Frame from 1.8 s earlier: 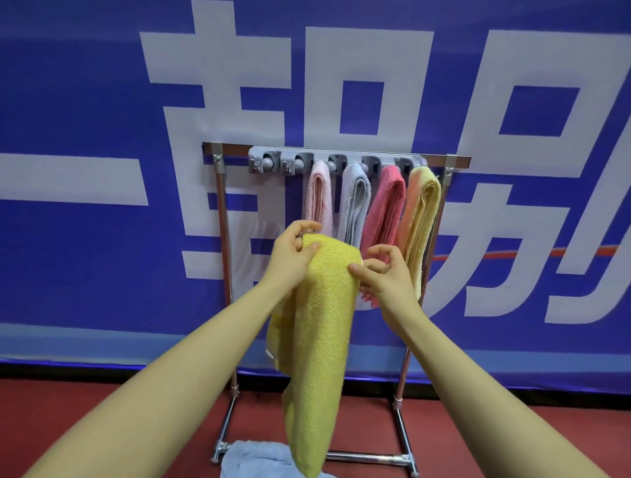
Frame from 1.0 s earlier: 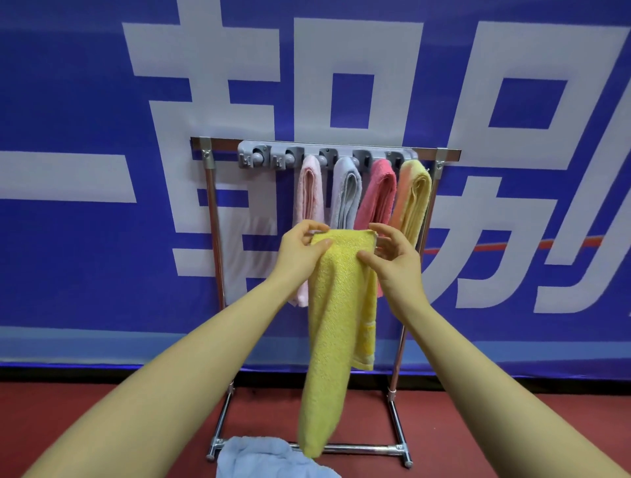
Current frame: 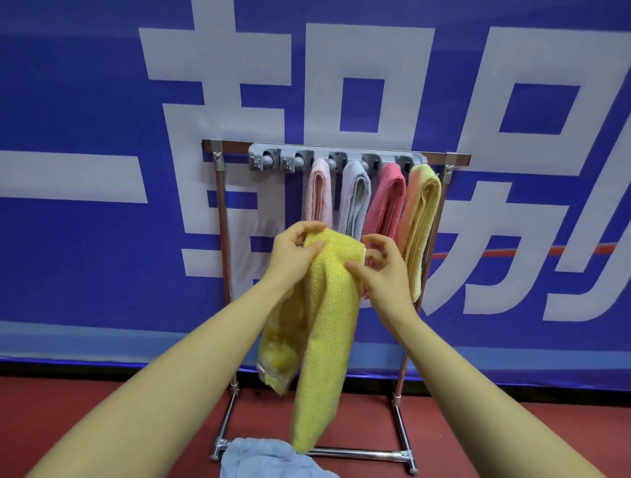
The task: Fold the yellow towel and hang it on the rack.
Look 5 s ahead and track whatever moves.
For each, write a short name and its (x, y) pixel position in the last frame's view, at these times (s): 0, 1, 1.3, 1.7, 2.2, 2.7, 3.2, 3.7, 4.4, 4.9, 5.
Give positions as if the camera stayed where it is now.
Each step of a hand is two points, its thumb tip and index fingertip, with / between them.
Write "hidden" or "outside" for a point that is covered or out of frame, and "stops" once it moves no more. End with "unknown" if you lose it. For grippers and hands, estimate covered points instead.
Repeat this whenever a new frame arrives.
bright yellow towel: (317, 330) (314, 321) (312, 316) (302, 321) (309, 311) (309, 303) (294, 314) (265, 286) (262, 235) (277, 228) (278, 228)
left hand: (323, 243)/(326, 224) (329, 229)/(333, 220) (315, 224)/(320, 214) (304, 225)/(306, 210) (320, 219)/(323, 204) (320, 226)/(315, 208) (295, 220)/(281, 199) (285, 207)/(283, 175) (271, 151)/(264, 136) (277, 155)/(275, 146) (277, 155)/(276, 147)
right hand: (347, 262)/(360, 241) (364, 249)/(365, 233) (354, 254)/(360, 231) (351, 238)/(344, 236) (371, 228)/(364, 222) (360, 244)/(361, 236) (333, 237)/(334, 228) (300, 210)/(285, 215) (289, 153)/(289, 151) (293, 164)/(290, 160) (294, 164)/(291, 160)

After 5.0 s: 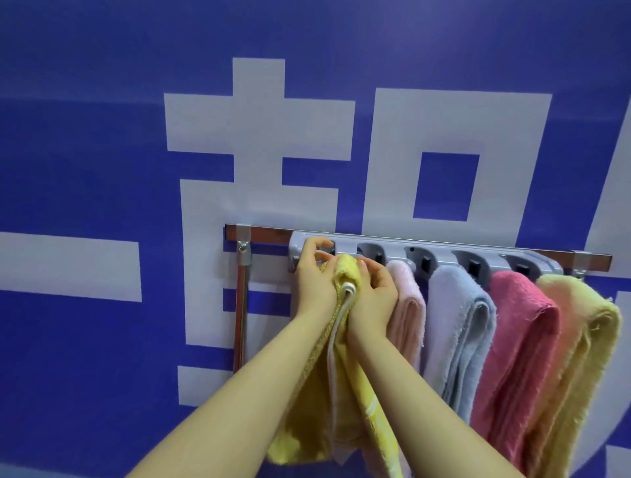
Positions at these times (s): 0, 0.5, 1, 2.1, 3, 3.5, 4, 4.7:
bright yellow towel: (333, 375) (332, 392) (331, 397) (342, 403) (339, 367) (331, 356) (345, 367) (339, 358)
left hand: (334, 253)/(335, 245) (335, 276)/(346, 261) (325, 318)/(331, 298) (331, 323)/(325, 315) (326, 388)/(329, 374) (307, 391)/(315, 382) (325, 436)/(341, 415) outside/(331, 444)
right hand: (358, 266)/(353, 259) (363, 288)/(350, 281) (322, 345)/(351, 318) (369, 359)/(369, 347) (348, 395)/(344, 394) (330, 407)/(327, 402) (349, 434)/(341, 419) (350, 477)/(340, 465)

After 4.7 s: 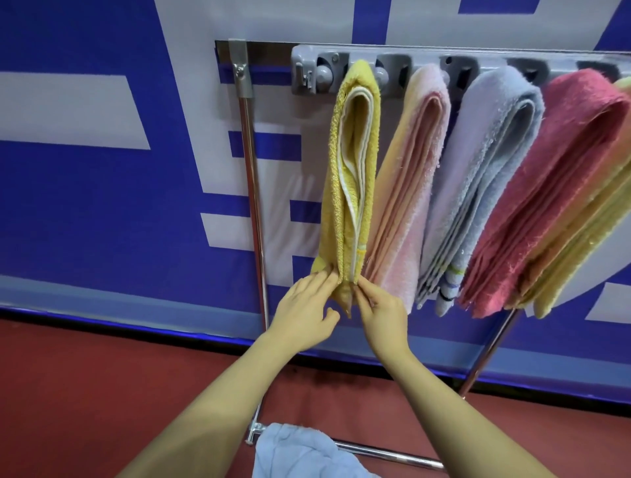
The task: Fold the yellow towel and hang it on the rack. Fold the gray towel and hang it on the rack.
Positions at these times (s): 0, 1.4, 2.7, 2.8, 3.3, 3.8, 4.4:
bright yellow towel: (348, 187) hidden (429, 306) stops
light blue-gray towel: (301, 455) (298, 471) outside outside hidden hidden hidden
left hand: (334, 304)/(339, 266) (297, 474)/(297, 456) (318, 438)/(313, 434) (323, 436)/(319, 441) (406, 372)/(406, 388) (388, 276)/(395, 288) (440, 351)/(451, 350)
right hand: (355, 288)/(346, 280) (322, 437)/(323, 429) (340, 420)/(336, 423) (345, 418)/(341, 422) (441, 393)/(438, 387) (454, 417)/(460, 436) (471, 339)/(475, 350)

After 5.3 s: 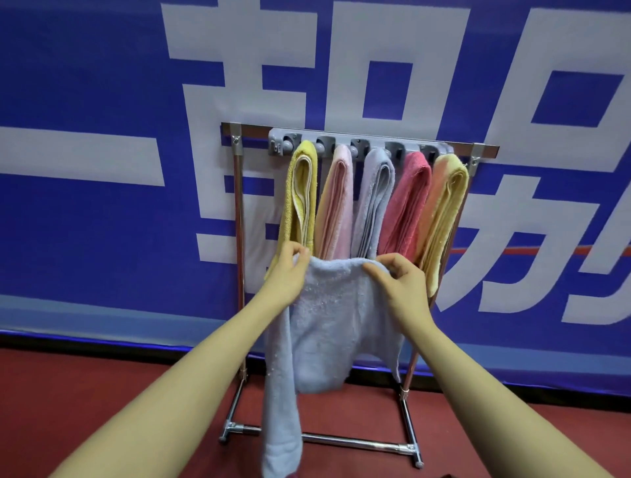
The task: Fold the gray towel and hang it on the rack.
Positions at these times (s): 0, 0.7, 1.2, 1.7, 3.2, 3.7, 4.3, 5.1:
light blue-gray towel: (320, 335) (335, 358) (312, 338) (321, 372) (341, 359) (343, 365) (318, 344) (339, 372)
left hand: (308, 247)/(308, 253) (335, 256)/(339, 261) (311, 239)/(315, 246) (321, 258)/(327, 247) (317, 254)/(315, 259) (341, 258)/(340, 263) (305, 220)/(306, 227) (348, 265)/(348, 264)
right hand: (366, 263)/(368, 266) (351, 260)/(352, 257) (367, 262)/(366, 268) (344, 248)/(342, 249) (375, 260)/(374, 263) (362, 256)/(360, 257) (346, 300)/(346, 288) (355, 256)/(352, 254)

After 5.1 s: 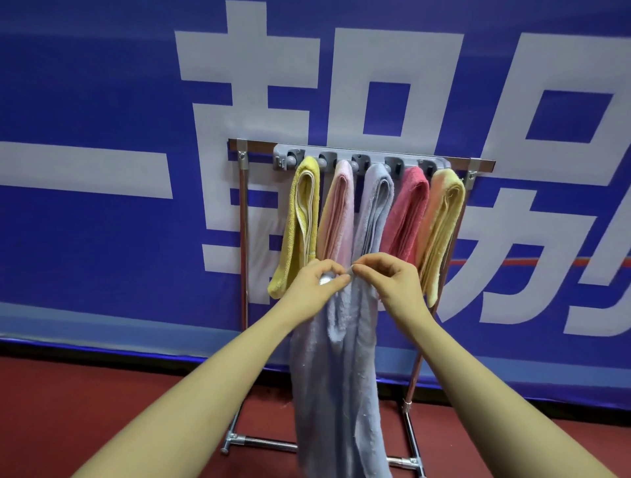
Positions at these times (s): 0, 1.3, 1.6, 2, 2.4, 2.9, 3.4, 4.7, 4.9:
light blue-gray towel: (339, 379) (325, 379) (337, 371) (336, 369) (326, 366) (338, 365) (351, 345) (341, 350) (345, 352)
left hand: (349, 275)/(349, 275) (306, 268)/(310, 269) (323, 266)/(329, 260) (343, 281)/(346, 262) (347, 268)/(331, 273) (340, 268)/(332, 271) (320, 271)/(309, 275) (309, 251)/(319, 229) (317, 270)/(332, 261)
right hand: (355, 267)/(352, 265) (361, 274)/(354, 271) (359, 275)/(356, 268) (364, 274)/(362, 269) (360, 271)/(354, 267) (354, 267)/(361, 257) (377, 237)/(380, 232) (394, 239)/(391, 237) (395, 243)/(392, 240)

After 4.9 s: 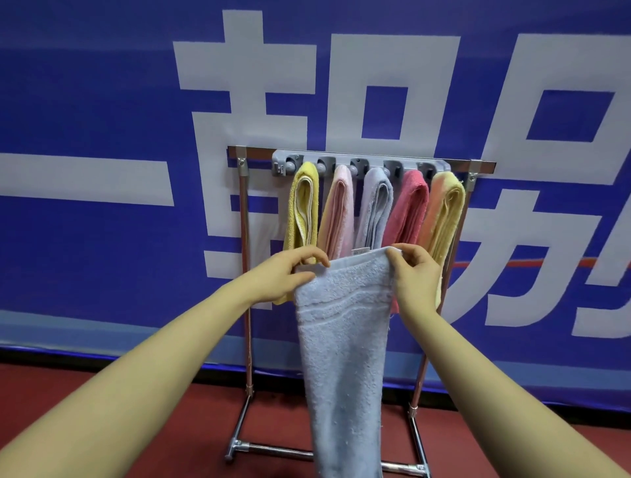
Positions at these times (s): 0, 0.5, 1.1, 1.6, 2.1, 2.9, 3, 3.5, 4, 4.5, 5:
light blue-gray towel: (345, 360) (339, 364) (338, 366) (344, 363) (322, 363) (342, 353) (347, 353) (340, 349) (344, 346) (340, 345) (321, 327)
left hand: (316, 276)/(331, 267) (313, 275)/(330, 271) (341, 268)/(342, 265) (355, 261)/(350, 252) (350, 257)/(338, 265) (329, 250)/(331, 247) (329, 245)/(331, 246) (338, 234)/(339, 230) (337, 284)/(324, 232) (336, 245)/(351, 237) (312, 218)/(323, 206)
right hand: (394, 247)/(391, 245) (384, 258)/(383, 256) (359, 265)/(357, 261) (357, 258)/(352, 256) (346, 272)/(346, 254) (366, 245)/(359, 232) (369, 247)/(361, 234) (374, 241)/(374, 232) (381, 222)/(381, 220) (394, 235)/(385, 233) (339, 271)/(336, 266)

